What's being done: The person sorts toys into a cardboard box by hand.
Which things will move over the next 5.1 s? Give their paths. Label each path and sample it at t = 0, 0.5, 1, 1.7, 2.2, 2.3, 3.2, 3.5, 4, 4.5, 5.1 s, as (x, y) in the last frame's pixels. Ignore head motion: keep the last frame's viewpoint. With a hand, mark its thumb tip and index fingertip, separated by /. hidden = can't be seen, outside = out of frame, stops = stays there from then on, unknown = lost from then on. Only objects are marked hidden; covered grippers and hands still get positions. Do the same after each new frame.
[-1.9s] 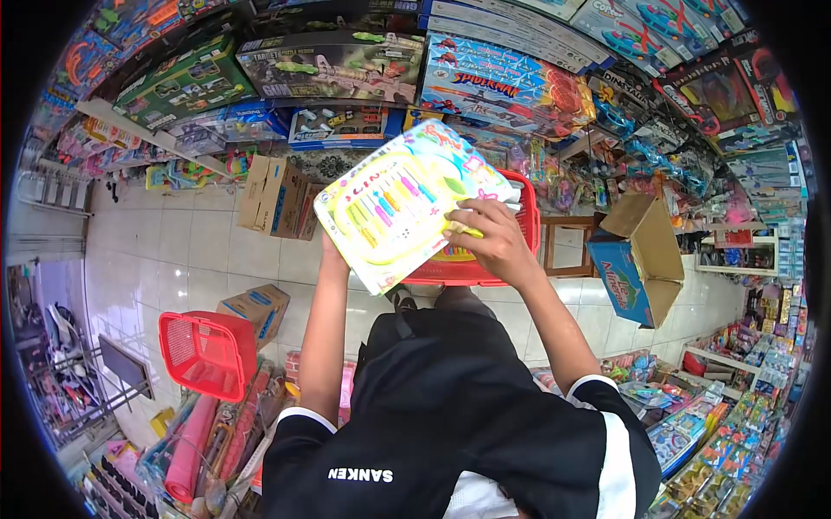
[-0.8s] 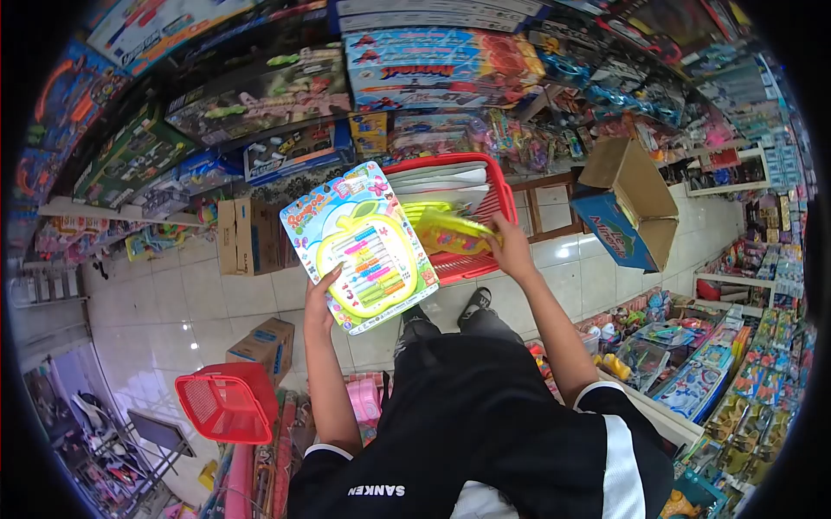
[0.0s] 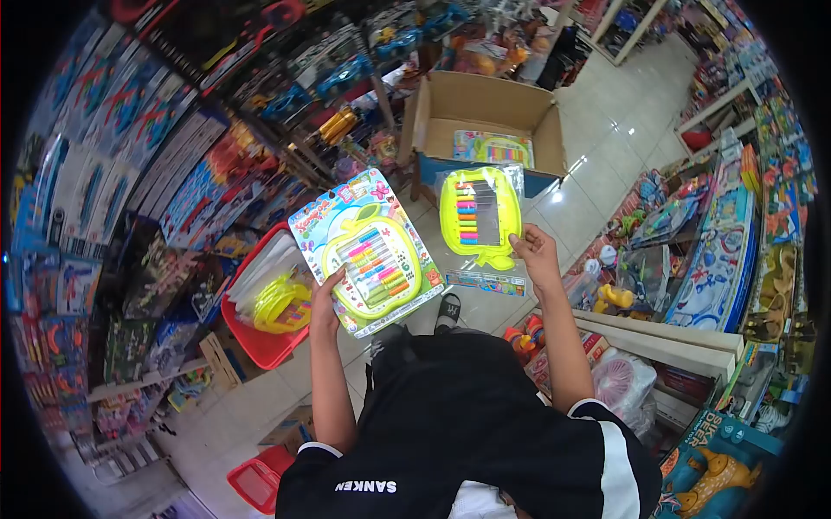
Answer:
apple-shaped abacus on colorful backing card: (367, 254) (401, 189) (410, 122) (422, 115) (469, 108) (485, 107) (496, 146) stops
yellow apple-shaped abacus in clear bag: (480, 218) (547, 133) (514, 25) (506, 103) (534, 22) (534, 22) hidden hidden hidden hidden hidden
left hand: (341, 273)/(337, 261) (377, 190)/(373, 186) (386, 117)/(387, 118) (408, 109)/(402, 110) (462, 102)/(453, 107) (481, 114)/(473, 114) (463, 128)/(461, 118) (394, 151)/(390, 144) (410, 245)/(406, 250) (402, 300)/(400, 298) (305, 378)/(307, 384)
right hand: (511, 237)/(508, 231) (557, 204)/(555, 197) (551, 111)/(552, 102) (509, 170)/(504, 168) (524, 86)/(524, 82) (518, 73)/(518, 66) (522, 135)/(521, 125) (577, 160)/(580, 158) (511, 282)/(514, 287) (499, 321)/(499, 324) (458, 377)/(463, 375)

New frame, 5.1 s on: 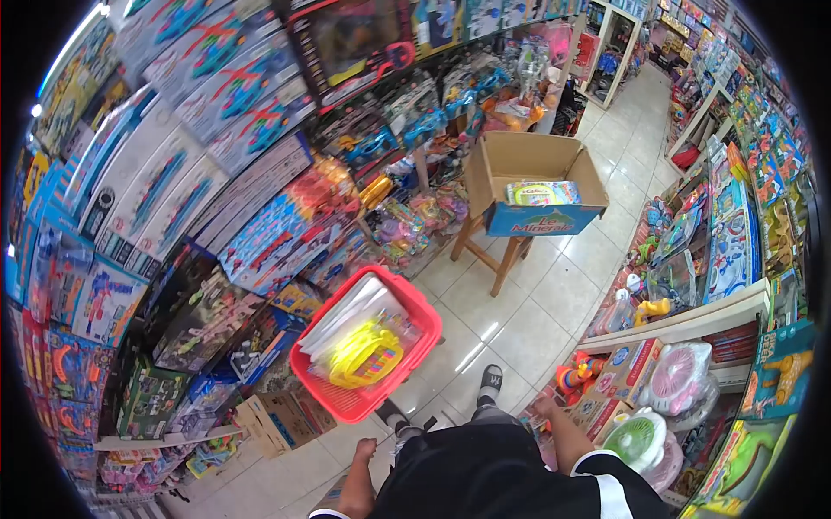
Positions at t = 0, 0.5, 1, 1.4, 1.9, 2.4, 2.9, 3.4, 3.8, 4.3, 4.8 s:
yellow apple-shaped abacus in clear bag: (369, 358) (369, 358) (375, 346) (388, 350) (378, 374) (353, 380) (360, 396) (435, 424) (501, 426) (576, 364) (597, 292)
yellow apple-shaped abacus in clear bag: hidden hidden hidden (349, 339) (332, 347) (327, 342) (372, 366) (423, 389) (466, 406) (501, 291) (498, 213)
left hand: (376, 437)/(377, 443) (296, 389)/(295, 384) (341, 367)/(342, 355) (338, 371)/(344, 360) (322, 370)/(330, 360) (307, 361)/(319, 347) (327, 372)/(340, 372) (410, 400)/(421, 400) (462, 395)/(466, 389) (482, 278)/(484, 277) (477, 203)/(480, 205)
right hand: (533, 412)/(536, 410) (445, 367)/(446, 361) (358, 348)/(378, 344) (373, 353)/(387, 349) (375, 381)/(384, 376) (361, 397)/(365, 384) (378, 413)/(382, 404) (464, 444)/(464, 438) (539, 442)/(535, 434) (605, 376)/(604, 368) (626, 288)/(624, 284)

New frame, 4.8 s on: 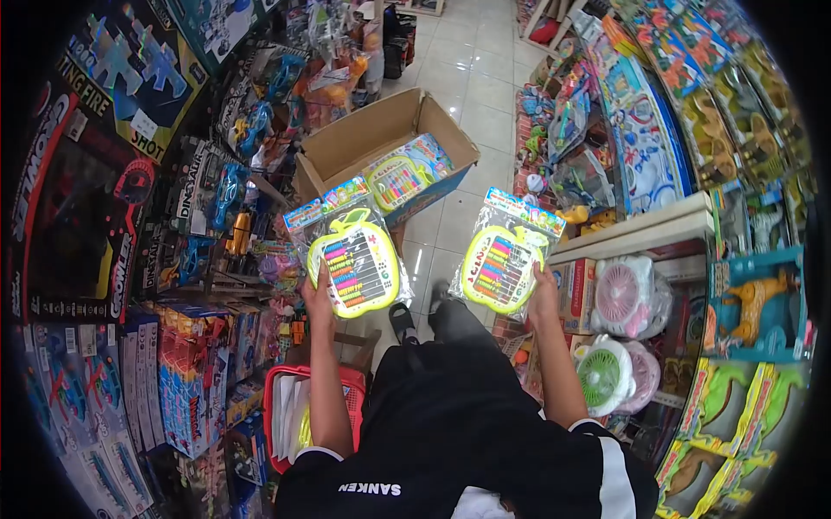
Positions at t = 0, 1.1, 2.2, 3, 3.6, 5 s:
yellow apple-shaped abacus in clear bag: (503, 265) (406, 169) hidden hidden hidden hidden
yellow apple-shaped abacus in clear bag: (352, 262) (320, 199) (402, 154) (397, 173) stops
left hand: (323, 266)/(329, 260) (299, 201)/(300, 201) (388, 139)/(376, 137) (340, 183)/(328, 173) (415, 345)/(415, 346) (413, 469)/(415, 467)
right hand: (535, 263)/(530, 255) (394, 168)/(387, 151) (410, 126)/(410, 129) (452, 112)/(452, 102) (469, 281)/(477, 283) (474, 366)/(477, 360)

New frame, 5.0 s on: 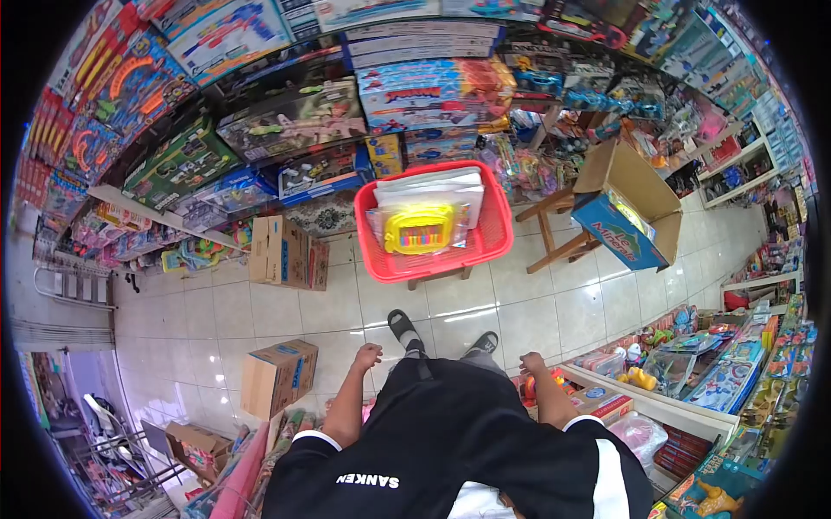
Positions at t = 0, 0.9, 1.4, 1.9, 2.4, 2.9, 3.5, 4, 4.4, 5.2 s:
yellow apple-shaped abacus in clear bag: (421, 231) (414, 231) (419, 209) (376, 230) (352, 266) (368, 269) (493, 255) (562, 254) (593, 219) (608, 170)
yellow apple-shaped abacus in clear bag: hidden hidden hidden (394, 147) (359, 216) (375, 200) (623, 285) (691, 309) (699, 265) (712, 162)
left hand: (381, 347)/(381, 350) (363, 242)/(362, 236) (372, 216)/(363, 206) (348, 217)/(349, 212) (321, 264)/(322, 258) (338, 263)/(341, 256) (481, 238)/(481, 232) (570, 240)/(564, 234) (599, 201)/(593, 195) (610, 152)/(603, 149)
right hand: (518, 356)/(520, 358) (417, 229)/(418, 212) (443, 191)/(443, 190) (431, 201)/(432, 200) (424, 237)/(426, 230) (475, 219)/(474, 221) (616, 296)/(601, 292) (648, 337)/(637, 322) (665, 314)/(657, 299) (675, 222)/(677, 213)

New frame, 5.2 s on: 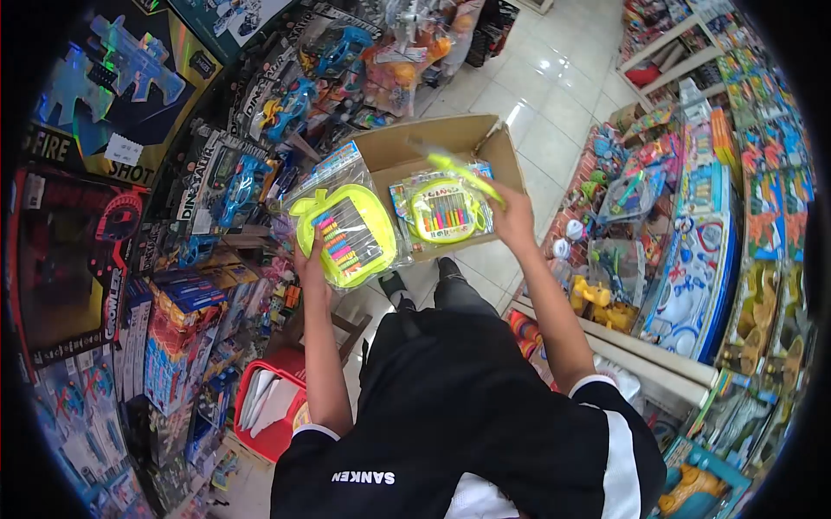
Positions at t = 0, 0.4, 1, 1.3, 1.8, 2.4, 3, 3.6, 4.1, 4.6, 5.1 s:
yellow apple-shaped abacus in clear bag: (345, 231) (343, 217) (394, 151) (448, 164) (451, 202) (441, 213) stops
yellow apple-shaped abacus in clear bag: (461, 174) (464, 162) (501, 116) (501, 116) hidden hidden hidden hidden hidden hidden hidden
left hand: (319, 232)/(314, 222) (318, 224)/(309, 219) (385, 175)/(379, 164) (450, 186)/(466, 169) (442, 232)/(441, 212) (363, 236)/(357, 228) (392, 338)/(389, 340) (412, 420)/(415, 418) (376, 445)/(376, 441) (294, 474)/(286, 471) (304, 447)/(297, 439)
right hand: (492, 201)/(487, 182) (460, 222)/(441, 210) (457, 155)/(448, 167) (479, 132)/(469, 139) (477, 218)/(468, 173) (525, 173)/(529, 158) (487, 304)/(488, 300) (514, 338)/(514, 334) (468, 345)/(470, 343) (319, 432)/(315, 427) (317, 440)/(321, 430)

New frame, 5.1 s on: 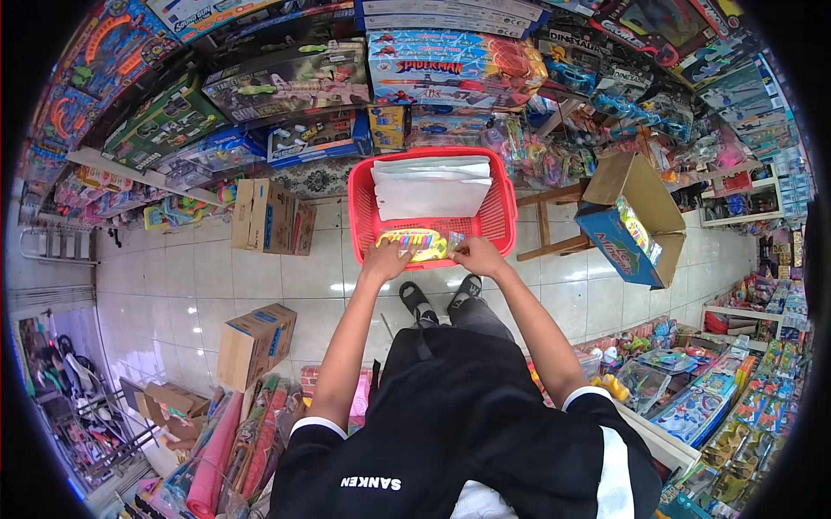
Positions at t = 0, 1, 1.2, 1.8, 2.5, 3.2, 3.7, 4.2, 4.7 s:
yellow apple-shaped abacus in clear bag: (414, 244) (401, 223) (365, 239) (391, 248) (506, 231) (600, 235) (610, 173) (614, 169) (625, 171)
bunch of white-backed toy cards: (431, 192) (431, 192) (437, 189) (446, 208) (613, 206) (678, 274) (664, 214) (636, 223) (651, 230)
left hand: (415, 251)/(396, 242) (373, 226)/(373, 220) (337, 240)/(341, 237) (365, 254)/(366, 247) (507, 234)/(498, 222) (616, 223)/(609, 219) (621, 156)/(616, 156) (624, 148)/(620, 152) (635, 149)/(631, 152)
right hand: (451, 257)/(457, 255) (504, 181)/(500, 172) (455, 200)/(457, 174) (489, 217)/(482, 204) (654, 250)/(648, 243) (692, 309)/(691, 305) (697, 231)/(697, 229) (665, 225)/(665, 224) (686, 236)/(685, 236)

